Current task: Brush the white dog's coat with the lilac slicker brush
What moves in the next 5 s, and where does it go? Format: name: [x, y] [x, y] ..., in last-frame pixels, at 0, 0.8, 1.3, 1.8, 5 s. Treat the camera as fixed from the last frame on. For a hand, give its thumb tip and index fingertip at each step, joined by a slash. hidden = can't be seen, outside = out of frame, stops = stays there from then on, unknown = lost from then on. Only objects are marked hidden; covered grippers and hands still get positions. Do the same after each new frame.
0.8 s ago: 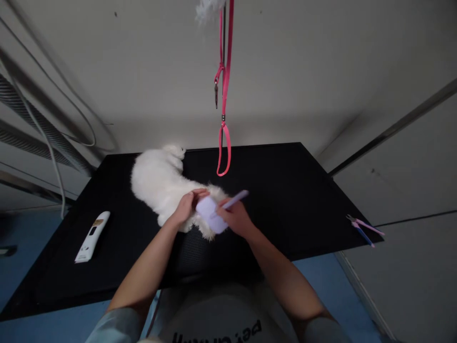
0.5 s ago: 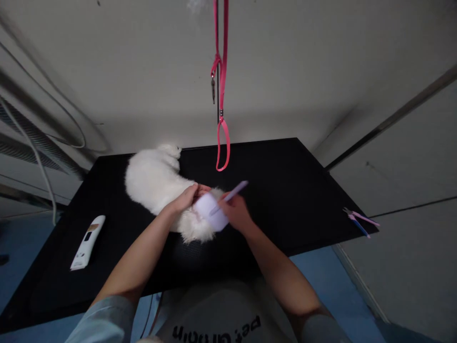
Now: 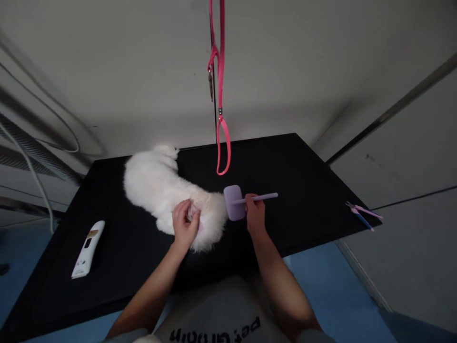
lilac slicker brush: [241, 201] [236, 203] [233, 191] [220, 210] [159, 199]
white dog: [168, 193] [167, 192] [165, 187] [161, 189] [151, 213]
left hand: [197, 211]/[190, 201] [205, 224]/[196, 208] [197, 197]/[202, 192] [197, 198]/[201, 195] [180, 270]/[168, 252]
right hand: [238, 197]/[239, 202] [236, 194]/[236, 197] [238, 181]/[237, 185] [226, 201]/[225, 202] [151, 212]/[161, 207]

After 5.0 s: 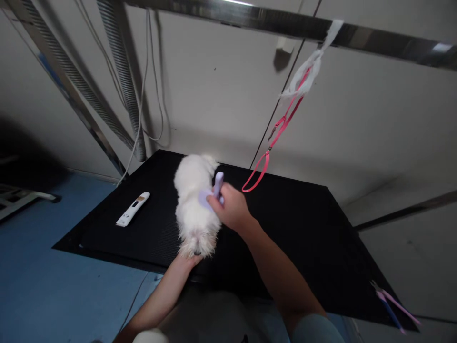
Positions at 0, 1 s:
lilac slicker brush: [213, 192] [232, 206]
left hand: [198, 254]/[196, 235] [176, 231]/[183, 226]
right hand: [206, 198]/[211, 199] [232, 206]/[230, 205]

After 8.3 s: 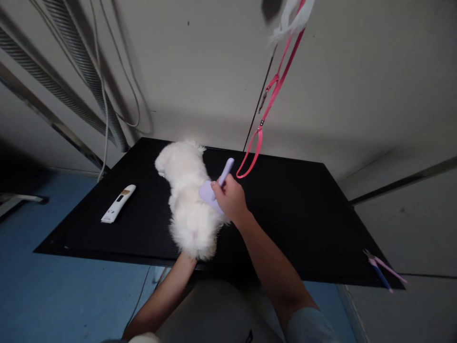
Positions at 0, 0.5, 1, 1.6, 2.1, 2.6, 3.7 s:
lilac slicker brush: [217, 189] [221, 205] [240, 211] [219, 231] [174, 234] [175, 254] [181, 247]
right hand: [207, 192]/[210, 194] [222, 201]/[219, 201] [245, 208]/[243, 206] [213, 231]/[210, 231] [179, 262]/[174, 241] [176, 260]/[174, 269] [180, 270]/[179, 257]

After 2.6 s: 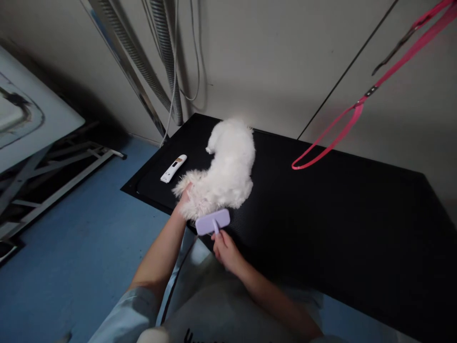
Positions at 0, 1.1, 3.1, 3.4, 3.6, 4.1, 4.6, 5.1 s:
lilac slicker brush: [215, 226] [222, 221] [228, 179] [216, 193] [206, 202] [255, 190] [219, 252] [212, 241]
right hand: [215, 231]/[212, 238] [220, 242]/[219, 229] [224, 184]/[225, 183] [217, 186]/[219, 185] [215, 187]/[217, 185] [253, 191]/[256, 192] [226, 261]/[223, 260] [212, 244]/[222, 245]

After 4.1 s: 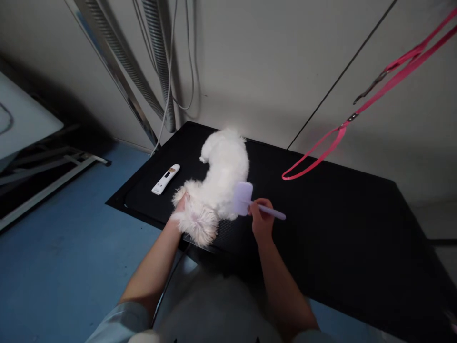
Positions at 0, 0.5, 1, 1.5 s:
lilac slicker brush: [251, 203] [216, 270] [208, 258] [203, 264]
right hand: [249, 204]/[251, 205] [224, 279]/[220, 278] [209, 262]/[219, 262] [205, 260]/[203, 262]

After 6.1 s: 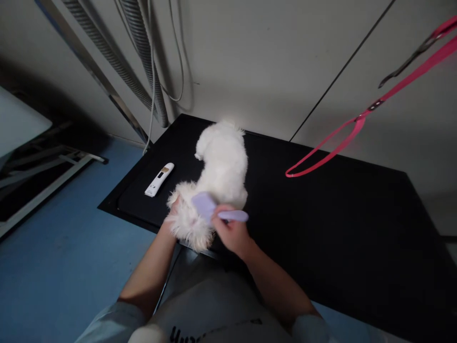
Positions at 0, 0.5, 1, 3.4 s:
lilac slicker brush: [214, 211] [232, 203] [227, 203] [229, 201]
right hand: [216, 212]/[217, 211] [221, 211]/[223, 208] [222, 208]/[224, 206] [235, 188]/[237, 189]

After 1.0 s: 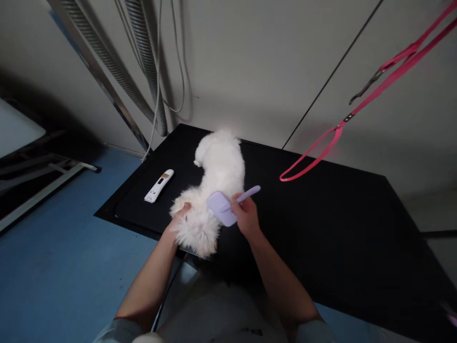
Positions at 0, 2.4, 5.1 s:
lilac slicker brush: [228, 205] [230, 203] [249, 214]
right hand: [224, 209]/[225, 208] [236, 190]/[237, 192] [252, 210]/[252, 210]

